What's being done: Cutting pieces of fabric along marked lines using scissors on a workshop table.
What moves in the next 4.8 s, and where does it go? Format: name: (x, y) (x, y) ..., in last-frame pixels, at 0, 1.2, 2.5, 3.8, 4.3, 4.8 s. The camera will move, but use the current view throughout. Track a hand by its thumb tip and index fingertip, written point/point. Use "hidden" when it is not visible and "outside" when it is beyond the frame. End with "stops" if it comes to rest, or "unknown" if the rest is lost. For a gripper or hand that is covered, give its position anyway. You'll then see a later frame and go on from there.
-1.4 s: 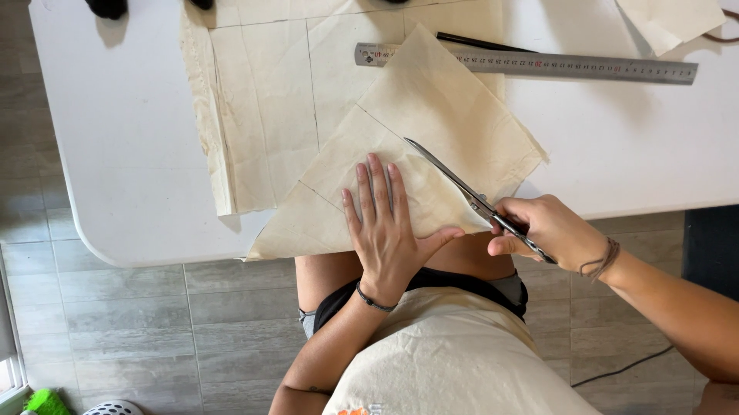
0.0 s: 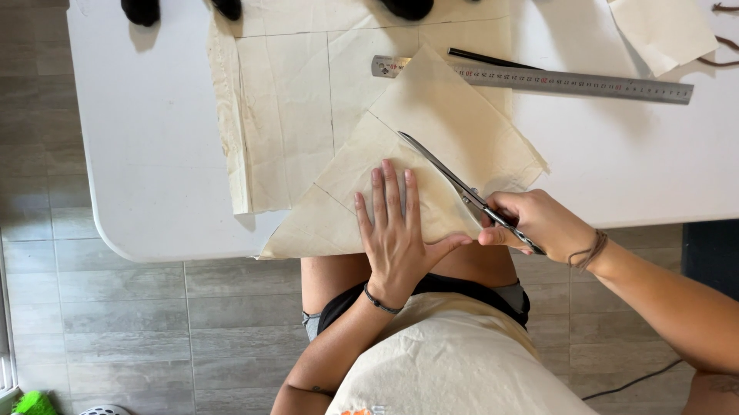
large metal scissors: (473, 197) (474, 200) (469, 196) (455, 181) (450, 179) (441, 174)
left hand: (475, 238)/(408, 172) (392, 155)/(382, 141) (381, 145)/(368, 112) (386, 149)/(371, 115) (371, 133)/(373, 135) (368, 132)/(371, 133)
right hand: (474, 237)/(493, 234) (479, 249)/(486, 230) (475, 242)/(488, 225) (460, 224)/(472, 206) (456, 225)/(463, 202) (447, 218)/(455, 200)

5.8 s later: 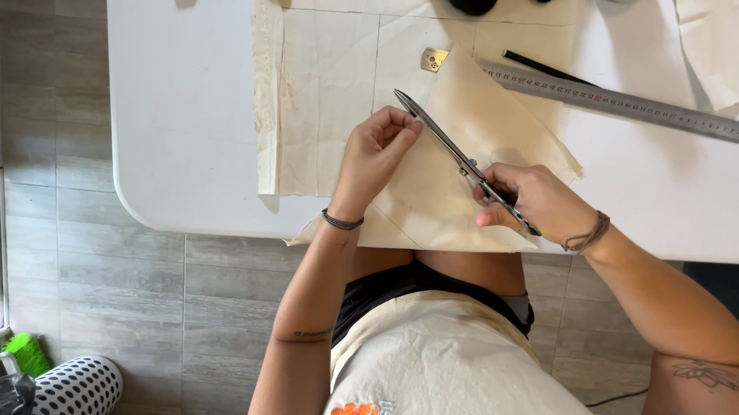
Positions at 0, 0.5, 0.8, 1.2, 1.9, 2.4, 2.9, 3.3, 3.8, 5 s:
large metal scissors: (471, 169) (471, 169) (471, 169) (493, 152) (536, 234) (517, 275) (502, 272) (489, 257) (478, 241) (476, 244)
cream fabric piece with marked lines: (430, 182) (430, 182) (424, 187) (412, 198) (357, 166) (353, 166) (352, 175) (355, 178) (351, 179) (349, 181)
left hand: (414, 126)/(416, 129) (414, 126)/(416, 129) (414, 127)/(416, 129) (415, 124)/(414, 133) (349, 43)/(344, 46) (323, 253)/(298, 242) (363, 257)/(368, 254) (373, 265)/(378, 269) (375, 269)/(377, 263) (376, 270)/(384, 280)
right hand: (470, 220)/(480, 197) (470, 216)/(483, 198) (471, 219)/(485, 199) (500, 203)/(495, 188) (546, 287)/(549, 271) (533, 315)/(531, 308) (523, 314)/(522, 304) (502, 296)/(502, 285) (492, 284)/(496, 269) (490, 288)/(496, 275)

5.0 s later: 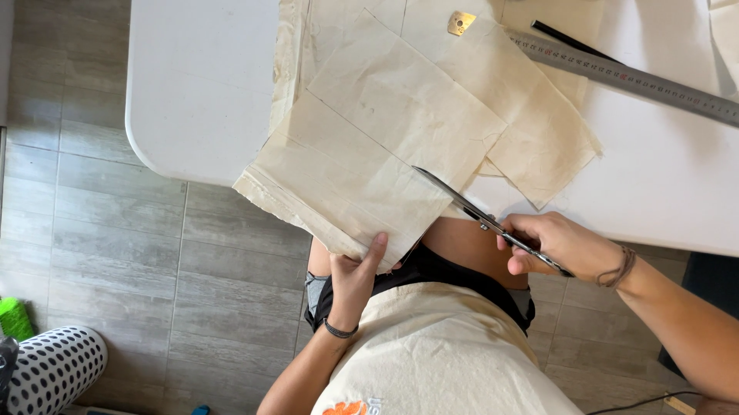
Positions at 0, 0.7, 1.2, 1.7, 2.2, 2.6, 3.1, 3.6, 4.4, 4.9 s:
large metal scissors: (488, 221) (490, 222) (491, 225) (492, 227) (496, 231) (499, 233) (481, 220) (483, 223) (468, 211) (472, 212)
cream fabric piece with marked lines: (367, 143) (368, 144) (369, 142) (368, 144) (371, 147) (375, 155) (375, 157) (375, 159) stops
left hand: (387, 236)/(393, 249) (388, 236)/(393, 246) (388, 235)/(393, 245) (387, 236)/(392, 250) (391, 244)/(395, 252) (395, 249)/(397, 250) (395, 251)/(395, 274) (396, 252)/(403, 269) (400, 255)/(404, 264) (399, 254)/(400, 250)
right hand: (500, 266)/(507, 253) (501, 265)/(508, 255) (504, 265)/(508, 258) (501, 269)/(511, 260) (504, 278)/(519, 268) (515, 282)/(522, 266) (496, 263)/(503, 253) (498, 271)/(507, 258) (478, 253)/(490, 247) (481, 259)/(494, 248)

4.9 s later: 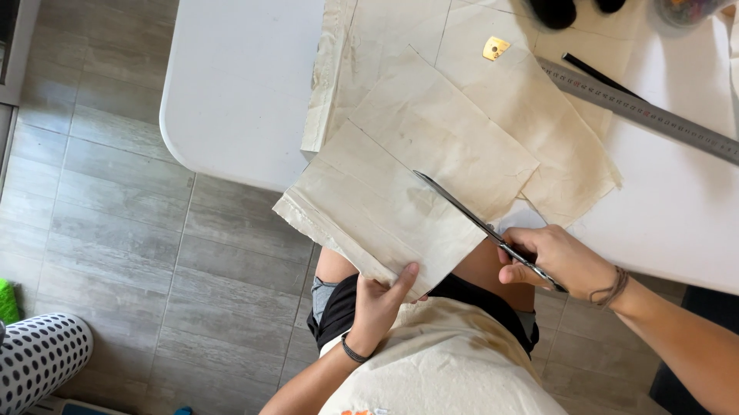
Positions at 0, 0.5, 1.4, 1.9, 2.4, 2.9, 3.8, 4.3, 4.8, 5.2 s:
large metal scissors: (490, 231) (481, 227) (479, 224) (472, 217) (467, 212) (471, 211) (453, 202) (461, 199) (471, 203) (478, 199)
cream fabric piece with marked lines: (404, 173) (403, 174) (403, 177) (404, 182) (401, 182) (402, 182) (399, 179) (407, 171) (413, 176) (419, 175)
left hand: (416, 267)/(416, 263) (418, 269)/(418, 270) (426, 267)/(424, 273) (425, 276)/(428, 285) (430, 272)/(429, 282) (427, 276)/(427, 287) (429, 274)/(431, 281) (360, 305)/(350, 300) (381, 162)/(355, 141) (388, 146)/(382, 154)
right hand: (498, 278)/(508, 268) (489, 272)/(499, 262) (484, 266)/(499, 255) (485, 258)/(499, 253) (472, 255)/(489, 246) (477, 254)/(492, 245) (460, 242)/(476, 235) (469, 244)/(483, 232) (488, 256)/(492, 234) (500, 260)/(490, 225)

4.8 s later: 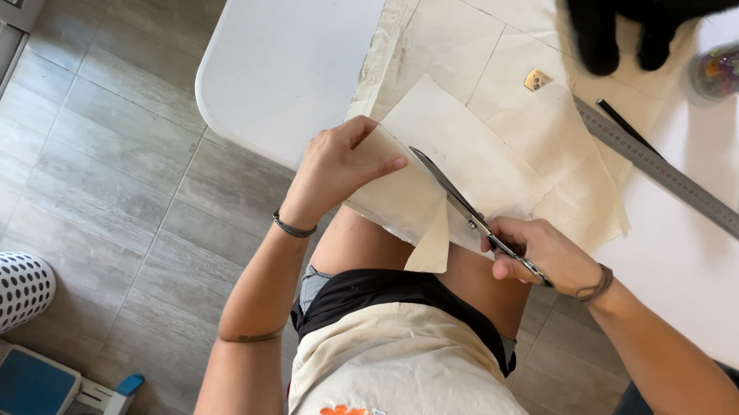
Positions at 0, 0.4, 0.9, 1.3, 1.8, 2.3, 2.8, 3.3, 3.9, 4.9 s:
large metal scissors: (478, 221) (486, 219) (491, 219) (492, 220) (491, 223) (486, 208) (479, 205) (483, 206) (611, 273) (560, 221)
cream fabric piece with marked lines: (427, 184) (434, 185) (437, 185) (437, 186) (436, 187) (438, 187) (434, 192) (435, 192) (579, 193) (492, 213)
left hand: (405, 164)/(382, 139) (415, 150)/(406, 156) (425, 148)/(381, 159) (426, 151)/(377, 159) (426, 152)/(379, 160) (434, 157)/(382, 162) (426, 160)/(404, 173) (412, 146)/(410, 164) (709, 132)/(610, 146) (568, 150)/(555, 156)
right hand: (486, 275)/(491, 255) (498, 280)/(492, 246) (523, 271)/(499, 251) (521, 272)/(501, 252) (496, 278)/(504, 256) (512, 266)/(492, 241) (491, 268)/(486, 231) (495, 269)/(489, 235) (672, 346)/(561, 287) (569, 270)/(543, 256)

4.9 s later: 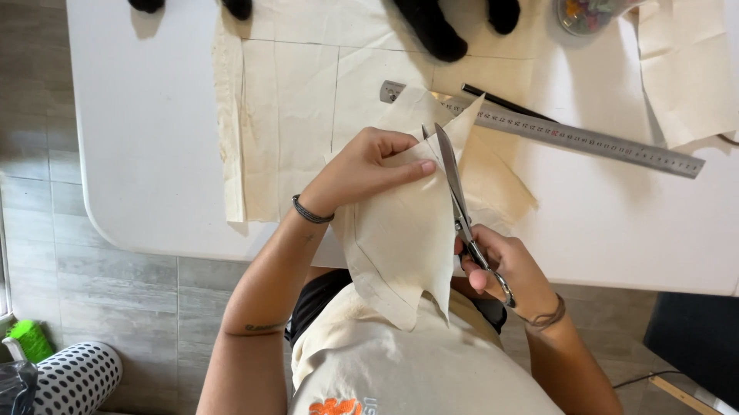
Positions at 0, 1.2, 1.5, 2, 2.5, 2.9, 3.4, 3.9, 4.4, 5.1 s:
large metal scissors: (463, 227) (465, 228) (463, 219) (461, 209) (460, 210) (519, 182) (545, 135) (555, 212) (533, 201) (482, 198)
cream fabric piece with marked lines: (406, 231) (408, 230) (403, 230) (401, 228) (399, 229) (396, 239) (401, 188) (419, 181) (372, 167) (326, 185)
left hand: (434, 170)/(430, 173) (425, 171)/(421, 174) (424, 172)/(421, 175) (414, 154)/(415, 175) (410, 151)/(411, 173) (422, 168)/(420, 175) (465, 310)/(457, 343) (440, 207)/(437, 202) (387, 209)/(385, 179) (333, 188)/(336, 174)
right hand: (470, 286)/(464, 260) (463, 284)/(462, 253) (466, 278)/(460, 241) (466, 272)/(461, 235) (456, 263)/(462, 237) (470, 246)/(497, 199) (464, 160)/(499, 149) (482, 217)/(512, 216) (466, 256)/(496, 209) (467, 276)/(465, 214)

